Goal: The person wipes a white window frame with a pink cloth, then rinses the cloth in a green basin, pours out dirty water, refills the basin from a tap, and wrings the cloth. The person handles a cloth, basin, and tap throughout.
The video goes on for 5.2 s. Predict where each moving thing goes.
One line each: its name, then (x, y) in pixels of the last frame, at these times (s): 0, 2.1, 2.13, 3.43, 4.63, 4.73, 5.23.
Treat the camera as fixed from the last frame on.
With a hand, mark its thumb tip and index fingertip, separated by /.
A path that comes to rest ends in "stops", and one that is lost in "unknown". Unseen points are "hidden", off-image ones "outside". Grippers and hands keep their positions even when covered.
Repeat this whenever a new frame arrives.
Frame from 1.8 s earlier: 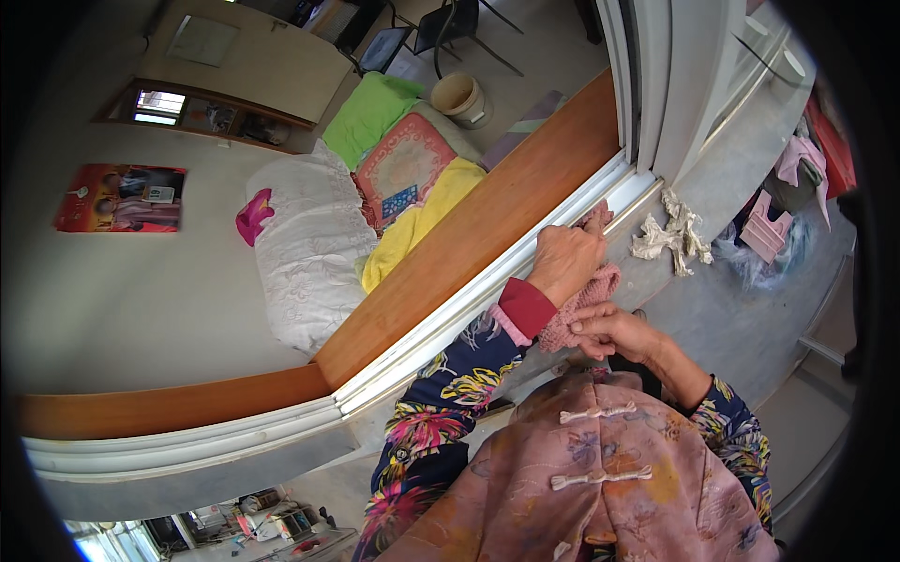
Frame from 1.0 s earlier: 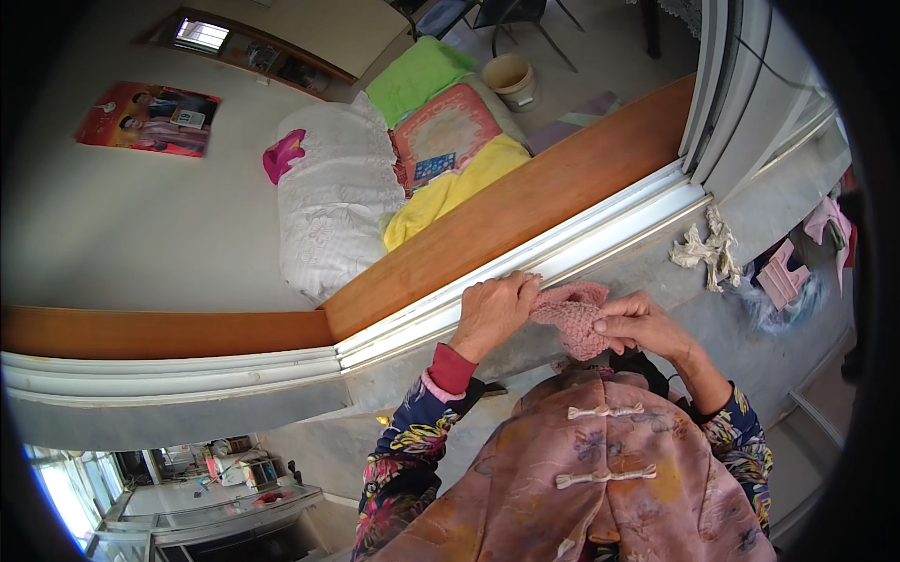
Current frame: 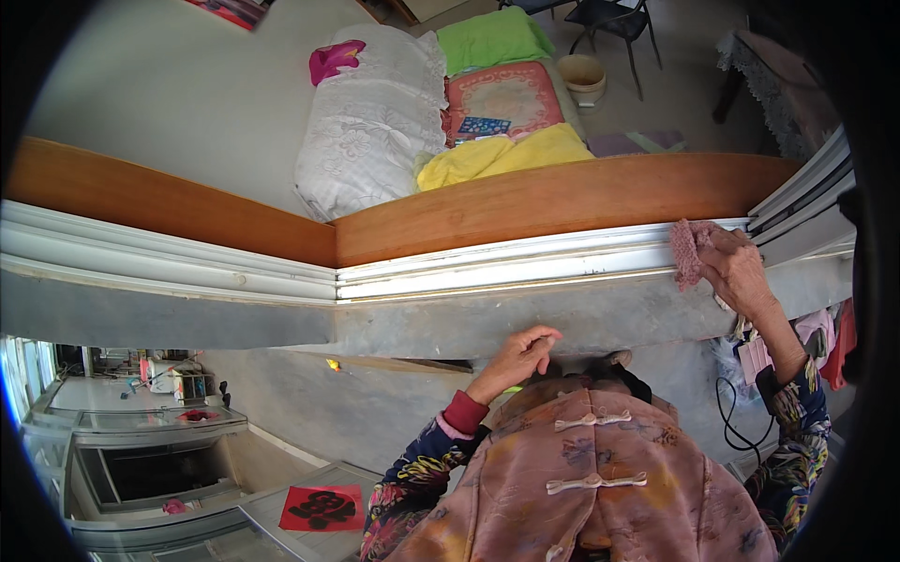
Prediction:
pink knitted cloth: (689, 251) (589, 267) (582, 268) (376, 288) (371, 272) stops
left hand: (552, 338)/(562, 339) (519, 387)/(529, 379) (516, 389)/(526, 380) (433, 388)/(441, 380) (432, 376)/(441, 368) stops
right hand: (706, 274)/(711, 261) (606, 249)/(595, 240) (598, 249)/(588, 241) (366, 270)/(365, 267) (357, 302)/(349, 284) (356, 299)/(351, 284) (346, 296)/(344, 282)

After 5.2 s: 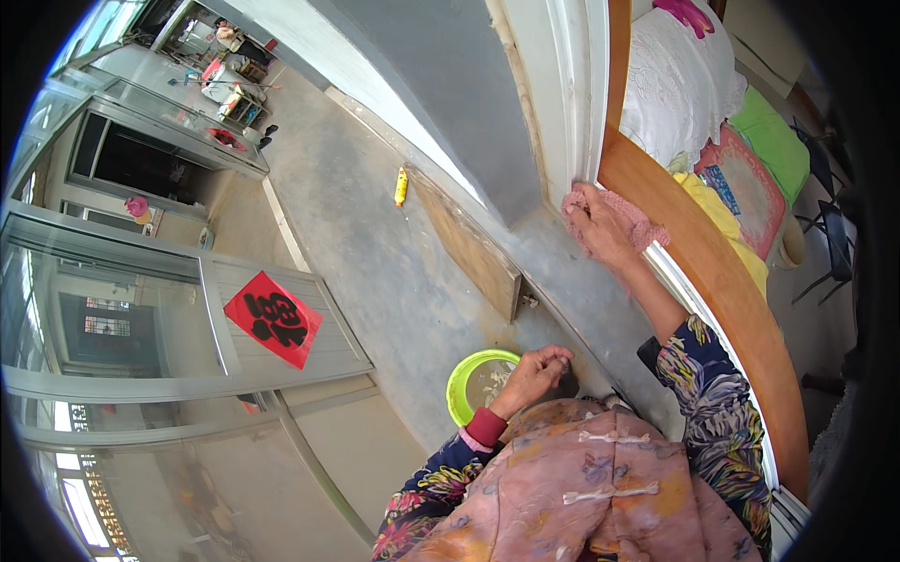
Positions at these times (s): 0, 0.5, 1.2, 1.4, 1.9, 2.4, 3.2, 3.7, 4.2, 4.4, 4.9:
pink knitted cloth: (622, 218) (627, 220) (623, 216) (618, 225) (618, 214) (678, 282) (752, 427) (760, 482) (783, 525) (787, 504) (762, 476)
left hand: (562, 359)/(573, 356) (562, 361)/(573, 359) (566, 355)/(575, 352) (563, 356)/(570, 354) (564, 361)/(573, 356) (591, 395)/(597, 392) (635, 453)/(638, 451) (643, 474)/(646, 470) (649, 470)/(651, 468) (643, 469)/(647, 468) (633, 466)/(636, 463)
right hand: (572, 209)/(576, 191) (570, 216)/(579, 196) (586, 221)/(580, 195) (588, 225)/(581, 204) (586, 227)/(581, 200) (642, 292)/(642, 281) (726, 435)/(737, 427) (757, 485)/(767, 474) unknown

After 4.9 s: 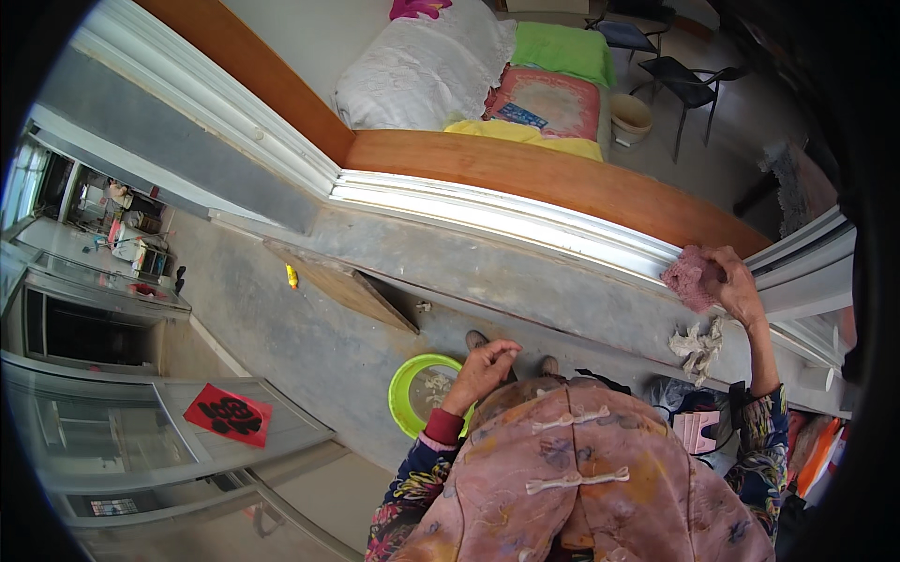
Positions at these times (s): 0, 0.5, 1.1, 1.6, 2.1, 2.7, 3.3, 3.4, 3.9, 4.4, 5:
pink knitted cloth: (692, 277) (659, 265) (471, 212) (351, 189) (359, 190) (594, 243) (545, 229) (495, 217) (362, 191) (342, 193) (341, 197)
left hand: (513, 354)/(520, 351) (496, 355)/(504, 351) (452, 357)/(461, 355) (410, 339)/(418, 336) (419, 347)/(424, 342) (490, 354)/(496, 348) (474, 357)/(480, 352) (460, 357)/(465, 351) (393, 348)/(399, 340) (376, 333)/(383, 327) (373, 325)/(379, 319)
right hand: (710, 282)/(709, 260) (677, 271)/(672, 253) (489, 208)/(490, 202) (364, 184)/(368, 182) (373, 185)/(376, 180) (617, 246)/(613, 230) (562, 222)/(561, 217) (515, 209)/(514, 207) (375, 183)/(375, 181) (355, 196)/(346, 185) (354, 211)/(336, 197)

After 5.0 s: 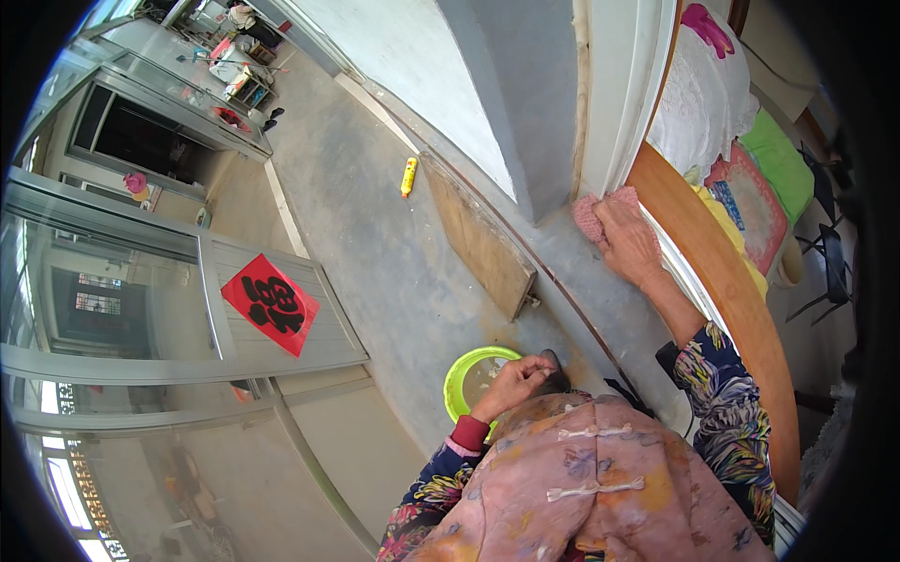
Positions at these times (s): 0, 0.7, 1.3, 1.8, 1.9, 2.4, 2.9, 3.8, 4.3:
pink knitted cloth: (602, 215) (600, 221) (628, 262) (727, 420) (738, 448) (720, 536) (721, 505) (750, 491) (745, 468)
left hand: (548, 372)/(555, 365) (554, 366)/(560, 361) (572, 395)/(577, 391) (619, 454)/(622, 452) (631, 462)/(634, 460) (647, 478)/(648, 476) (706, 514)/(728, 484) (749, 508)/(757, 498) (744, 483)/(748, 471)
right hand: (605, 240)/(599, 211) (612, 234)/(607, 203) (649, 275)/(645, 258) (732, 438)/(748, 424) (743, 465)/(758, 455) (739, 524)/(734, 516) (713, 534)/(721, 511) (734, 533)/(739, 531) (732, 534)/(737, 531)

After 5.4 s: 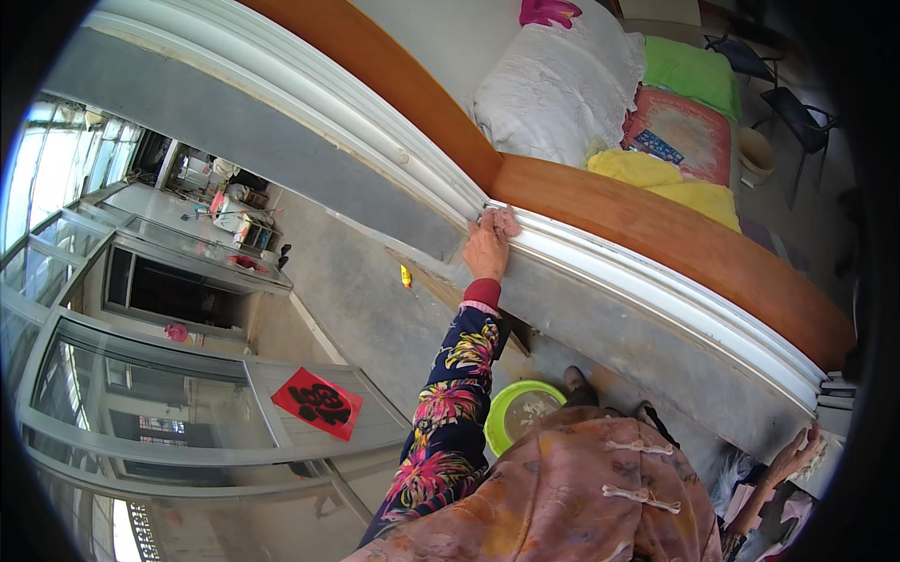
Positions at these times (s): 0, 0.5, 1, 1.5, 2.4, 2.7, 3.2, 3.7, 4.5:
pink knitted cloth: (501, 223) (586, 285) (498, 218) (568, 264) (244, 29) (253, 40) (277, 78) (412, 172) (483, 221)
left hand: (497, 228)/(490, 216) (579, 282)/(586, 269) (507, 238)/(500, 230) (563, 274)/(564, 281) (320, 212)/(321, 190) (365, 233)/(377, 223) (404, 249)/(416, 244) (425, 287)/(435, 284) (435, 327)/(442, 323)
right hand: (808, 431)/(817, 423) (677, 326)/(668, 314) (504, 214)/(499, 195) (565, 241)/(560, 219) outside (196, 2)/outside (253, 32)/(219, 18) (410, 154)/(394, 131) (490, 212)/(489, 189)

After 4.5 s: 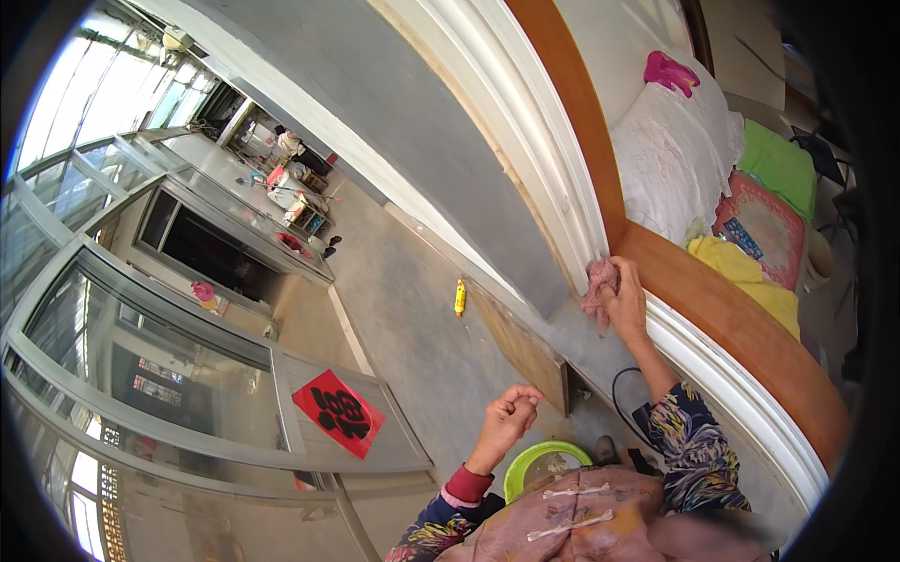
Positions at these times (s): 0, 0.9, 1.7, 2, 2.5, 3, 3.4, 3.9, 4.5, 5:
pink knitted cloth: (600, 291) (600, 288) (596, 298) (596, 294) (557, 178) hidden hidden hidden (483, 12) (491, 73)
left hand: (534, 398)/(543, 395) (531, 413)/(539, 411) (532, 405)/(541, 404) (537, 389)/(542, 384) (520, 344)/(526, 340) (479, 230)/(470, 234) (477, 230)/(467, 231) (477, 235)/(465, 227) (496, 317)/(485, 300) (509, 349)/(501, 336)
right hand: (610, 283)/(615, 259) (602, 280)/(613, 258) (600, 280)/(605, 274) (600, 268)/(602, 257) (552, 140)/(565, 119) unknown

